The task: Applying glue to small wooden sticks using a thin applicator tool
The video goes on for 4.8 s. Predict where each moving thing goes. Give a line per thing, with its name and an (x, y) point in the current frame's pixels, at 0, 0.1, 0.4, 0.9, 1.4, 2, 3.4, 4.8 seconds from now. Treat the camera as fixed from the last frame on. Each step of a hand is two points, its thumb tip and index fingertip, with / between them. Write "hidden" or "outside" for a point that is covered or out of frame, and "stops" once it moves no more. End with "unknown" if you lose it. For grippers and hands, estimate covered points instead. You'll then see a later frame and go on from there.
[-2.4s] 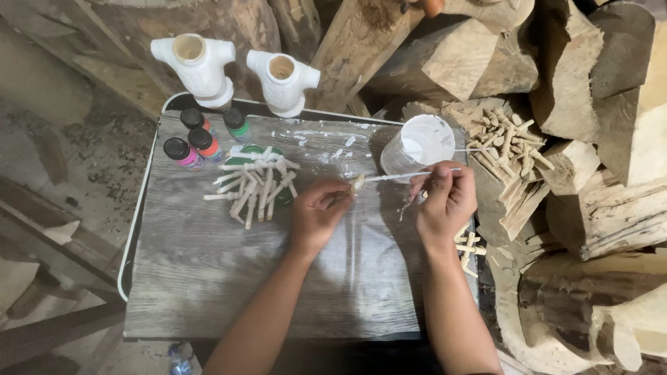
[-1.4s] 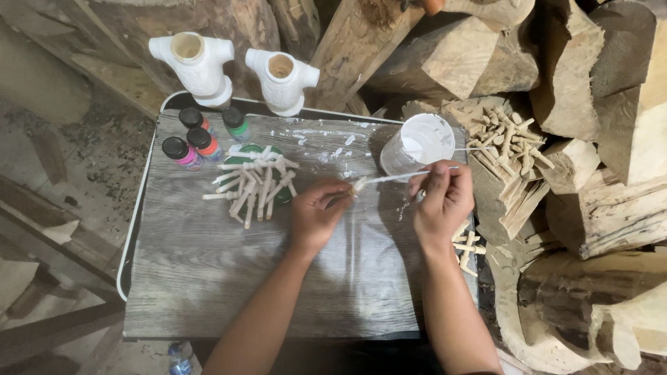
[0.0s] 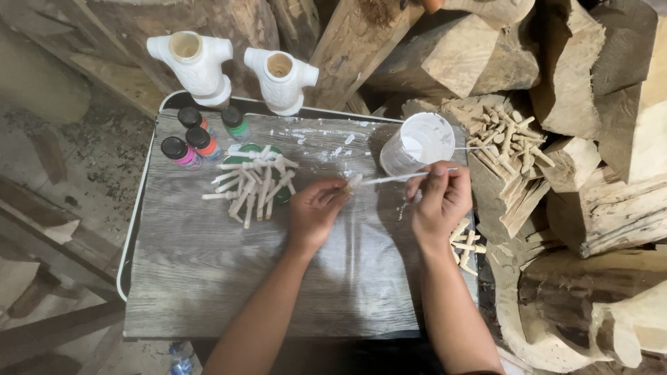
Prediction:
right hand: (445, 167)/(430, 170) (453, 166)/(438, 168) (452, 170)/(438, 172) (458, 173)/(443, 173) (443, 174)/(429, 177) (436, 176)/(423, 179) (440, 175)/(428, 178) (442, 180)/(426, 181)

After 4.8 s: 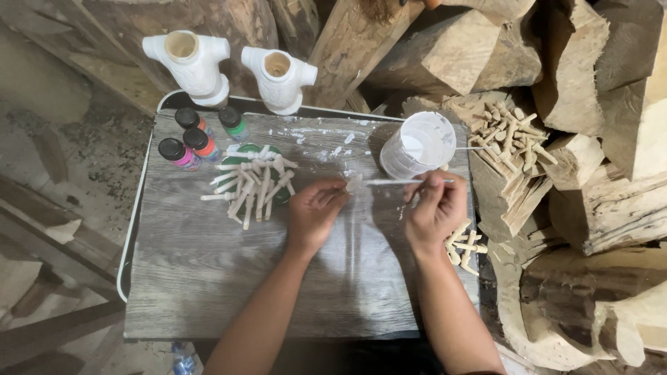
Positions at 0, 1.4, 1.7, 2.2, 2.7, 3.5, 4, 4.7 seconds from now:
right hand: (442, 179)/(426, 180) (439, 177)/(424, 180) (436, 179)/(422, 181) (458, 178)/(445, 176) (446, 182)/(430, 183) (439, 182)/(423, 186) (462, 182)/(446, 182) (456, 180)/(440, 180)

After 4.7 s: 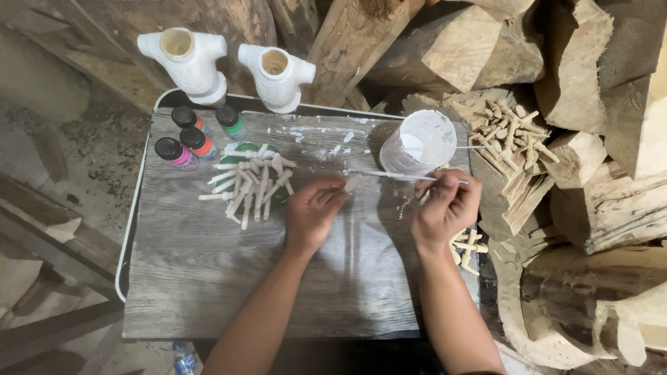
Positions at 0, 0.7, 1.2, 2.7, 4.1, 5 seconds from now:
thin white applicator brush: (410, 177) (414, 177) (470, 175) (436, 145) (386, 182) (392, 174)
small bent wooden stick: (350, 185) (351, 187) (349, 185) (345, 185) (339, 183) (333, 180)
left hand: (348, 198)/(343, 182) (350, 199)/(344, 184) (350, 196)/(342, 182) (350, 193)/(339, 178) (343, 187)/(332, 180) (334, 181)/(325, 178)
right hand: (457, 179)/(440, 179) (458, 181)/(443, 179) (514, 195)/(498, 184) (460, 140)/(450, 141) (427, 191)/(412, 188) (428, 185)/(412, 181)

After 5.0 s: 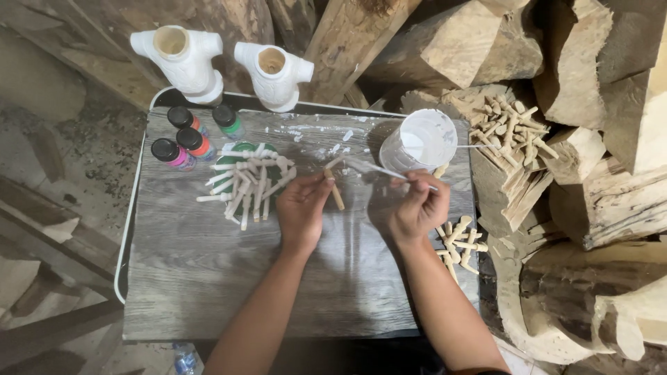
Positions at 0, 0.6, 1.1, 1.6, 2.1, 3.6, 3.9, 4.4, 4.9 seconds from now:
thin white applicator brush: (391, 173) (393, 173) (392, 175) (393, 175) (394, 173) (385, 182) (385, 182) (373, 191) (386, 189)
right hand: (427, 183)/(411, 180) (429, 182)/(416, 180) (429, 181)/(415, 180) (434, 184)/(418, 182) (437, 182)/(422, 179) (417, 196)/(404, 191) (416, 196)/(403, 192) (404, 204)/(394, 201) (419, 203)/(406, 198)

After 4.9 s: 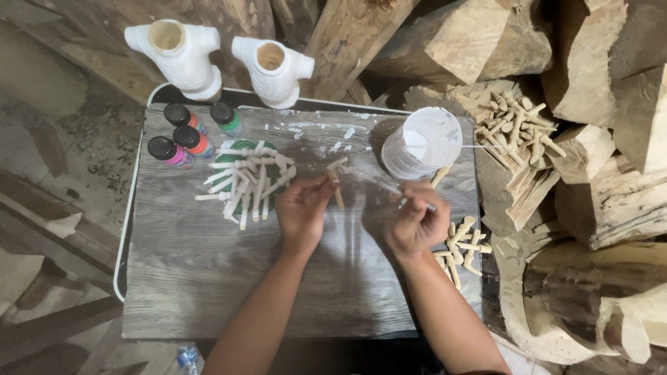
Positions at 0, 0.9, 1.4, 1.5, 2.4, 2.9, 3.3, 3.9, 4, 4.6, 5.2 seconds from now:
thin white applicator brush: (389, 189) (396, 188) (377, 189) (392, 185) (374, 190) (379, 185) (397, 188) (478, 174) (472, 160) (462, 149) (451, 147)
right hand: (423, 204)/(410, 199) (422, 205)/(407, 200) (408, 209)/(398, 202) (421, 202)/(408, 197) (408, 209)/(395, 205) (410, 208)/(400, 201) (421, 205)/(409, 198) (518, 209)/(511, 198) (511, 175)/(492, 169) (498, 156)/(481, 151) (478, 146)/(466, 146)

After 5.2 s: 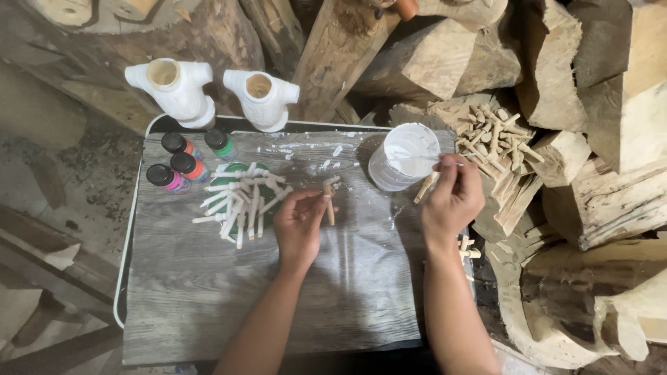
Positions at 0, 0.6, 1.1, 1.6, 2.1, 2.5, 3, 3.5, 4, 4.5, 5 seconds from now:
thin white applicator brush: (429, 158) (450, 160) (430, 157) (449, 165) (435, 158) (449, 159) (460, 168) (394, 199) (388, 203) (389, 195) (381, 204)
small bent wooden stick: (329, 197) (332, 201) (347, 211) (338, 203) stops
left hand: (328, 198)/(321, 193) (327, 202)/(329, 194) (351, 219)/(345, 201) (342, 210)/(341, 198) (342, 206)/(339, 195) (342, 208)/(338, 198) (338, 209)/(333, 202) (335, 204)/(332, 202) (338, 205)/(335, 200) stops
right hand: (453, 156)/(443, 157) (489, 163)/(472, 162) (454, 155)/(445, 160) (489, 166)/(472, 167) (464, 157)/(453, 157) (466, 161)/(455, 157) (522, 184)/(504, 176) (436, 204)/(418, 204) (422, 207)/(407, 206) (420, 205)/(407, 203) (401, 216)/(393, 210)

